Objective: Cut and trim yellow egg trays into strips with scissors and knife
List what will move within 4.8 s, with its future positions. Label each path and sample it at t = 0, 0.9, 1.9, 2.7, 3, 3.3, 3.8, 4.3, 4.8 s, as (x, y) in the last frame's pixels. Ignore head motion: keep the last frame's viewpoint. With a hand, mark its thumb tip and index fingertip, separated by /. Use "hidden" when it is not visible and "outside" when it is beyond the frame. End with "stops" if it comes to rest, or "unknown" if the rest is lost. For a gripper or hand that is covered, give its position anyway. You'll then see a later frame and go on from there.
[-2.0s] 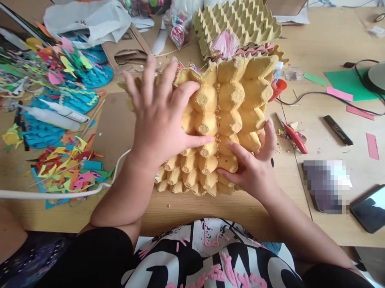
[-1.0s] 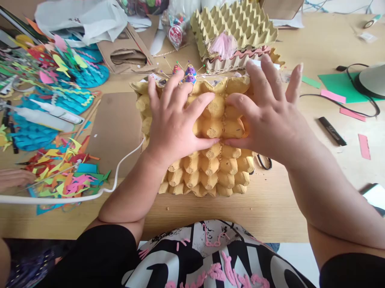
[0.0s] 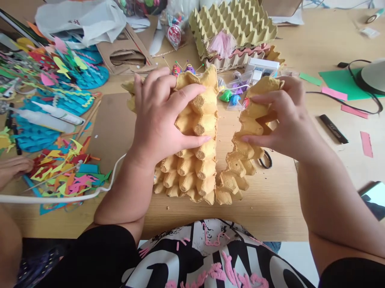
large yellow egg tray: (183, 136) (174, 132) outside (235, 10) stops
two-row yellow egg tray strip: (250, 138) (231, 154) (231, 154) (231, 154) (232, 155) (232, 144) (220, 151) (221, 137) (216, 127)
black-handled scissors: (263, 158) (263, 158) (263, 158) (263, 158) (263, 158) (263, 158) (263, 158) (263, 158) (251, 145)
left hand: (206, 136)/(201, 90) (203, 132)/(192, 81) (191, 108)/(164, 39) (211, 130)/(212, 125) (211, 143)/(213, 139) (211, 141)/(213, 131) (210, 139)/(218, 134) (210, 139)/(213, 132) (205, 132)/(206, 129)
right hand: (241, 138)/(249, 100) (208, 171)/(203, 141) outside/(244, 13) (244, 142)/(247, 136) (240, 140)/(242, 133) (243, 131)/(243, 125) (227, 126)/(224, 122) (248, 130)/(248, 131) (252, 155)/(254, 141)

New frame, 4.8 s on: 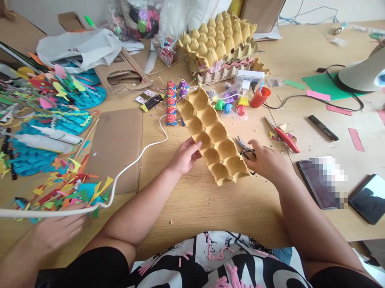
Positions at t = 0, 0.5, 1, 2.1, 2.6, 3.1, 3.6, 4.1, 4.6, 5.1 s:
two-row yellow egg tray strip: (212, 136) (192, 117) (205, 158) (229, 132) (205, 109) (211, 107) (213, 104) (189, 95) (170, 97) (159, 96)
black-handled scissors: (247, 150) (262, 141) (262, 140) (271, 114) (242, 149) (232, 158) (236, 156) (240, 149) (231, 151) (231, 148)
left hand: (202, 142)/(203, 138) (197, 138)/(196, 134) (203, 147)/(204, 137) (213, 164)/(214, 135) (200, 145)/(191, 120) (205, 147)/(196, 121) (212, 160)/(206, 129) (203, 150)/(201, 136) (198, 146)/(196, 130) (193, 142)/(191, 126)
right hand: (250, 159)/(250, 146) (251, 141)/(250, 138) (249, 134)/(257, 136) (258, 112)/(266, 111) (227, 156)/(234, 143) (218, 166)/(224, 153) (220, 165)/(229, 155) (226, 156)/(232, 145) (224, 159)/(225, 150) (225, 155)/(228, 148)

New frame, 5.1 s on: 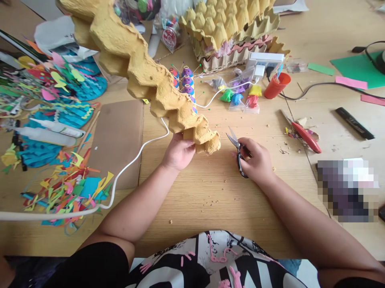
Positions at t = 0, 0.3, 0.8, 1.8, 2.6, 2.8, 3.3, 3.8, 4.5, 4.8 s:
two-row yellow egg tray strip: (152, 84) (139, 86) (119, 96) (120, 105) (121, 101) (121, 101) (124, 96) (125, 93) (128, 90) (131, 86)
left hand: (195, 139)/(193, 120) (196, 138)/(191, 121) (201, 143)/(196, 120) (204, 144)/(194, 117) (203, 144)/(194, 117) (203, 144)/(196, 119) (202, 145)/(195, 119) (201, 145)/(197, 123) (200, 144)/(196, 134) (199, 144)/(196, 131)

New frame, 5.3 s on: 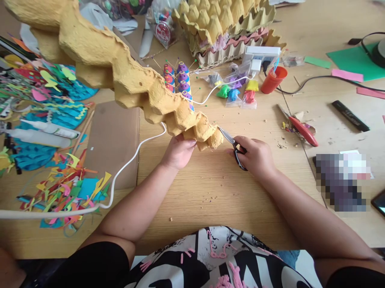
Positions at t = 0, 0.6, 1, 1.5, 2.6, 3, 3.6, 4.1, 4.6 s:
two-row yellow egg tray strip: (135, 80) (141, 78) (144, 78) (147, 78) (151, 83) (153, 82) (185, 87) (188, 87) (188, 88)
right hand: (227, 148)/(232, 144) (225, 151)/(230, 145) (225, 152)/(230, 146) (228, 151)/(229, 146) (226, 154)/(231, 146) (221, 158)/(227, 148) (221, 160)/(227, 148) (222, 158)/(228, 147) (224, 155)/(228, 146)

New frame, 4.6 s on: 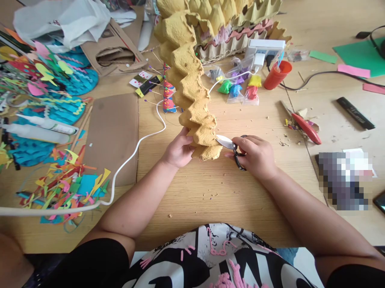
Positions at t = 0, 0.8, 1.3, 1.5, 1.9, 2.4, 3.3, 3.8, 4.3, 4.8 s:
two-row yellow egg tray strip: (189, 82) (190, 81) (186, 80) (185, 78) (184, 77) (185, 77) (186, 78) (184, 78) (180, 80) (183, 79)
black-handled scissors: (234, 146) (234, 147) (235, 146) (235, 146) (235, 144) (236, 143) (239, 142) (239, 140) stops
left hand: (195, 135)/(200, 125) (194, 136)/(199, 127) (194, 135)/(200, 122) (193, 136)/(199, 123) (195, 136)/(199, 122) (194, 137)/(199, 122) (195, 136)/(199, 116) (194, 134)/(199, 116) (192, 135)/(193, 112) (194, 133)/(195, 112)
right hand: (225, 152)/(230, 143) (225, 152)/(230, 144) (225, 153)/(231, 143) (225, 152)/(231, 142) (225, 150)/(233, 139) (228, 146)/(234, 136) (229, 144)/(237, 139) (229, 145)/(236, 136) stops

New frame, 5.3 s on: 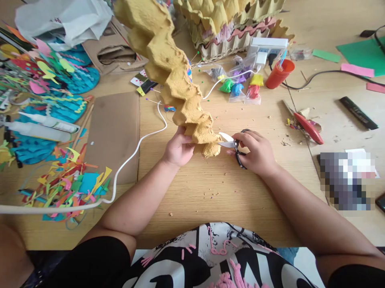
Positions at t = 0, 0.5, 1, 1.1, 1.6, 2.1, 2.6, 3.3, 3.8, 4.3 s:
two-row yellow egg tray strip: (174, 80) (156, 81) (157, 82) (156, 82) (158, 82) (169, 76) (142, 73) (159, 73) (168, 73) (171, 73)
black-handled scissors: (235, 145) (236, 145) (237, 145) (237, 145) (237, 146) (244, 143) (236, 143) (234, 146) stops
left hand: (193, 132)/(194, 112) (201, 141)/(202, 127) (202, 142)/(204, 125) (202, 143)/(204, 123) (202, 142)/(202, 127) (201, 136)/(202, 121) (191, 129)/(189, 115) (187, 129)/(176, 107) (187, 130)/(180, 111) (187, 128)/(179, 108)
right hand: (227, 149)/(231, 141) (228, 150)/(231, 141) (227, 151)/(231, 141) (227, 151)/(232, 142) (227, 152)/(231, 144) (230, 149)/(237, 137) (228, 148)/(232, 140) (225, 152)/(232, 148) stops

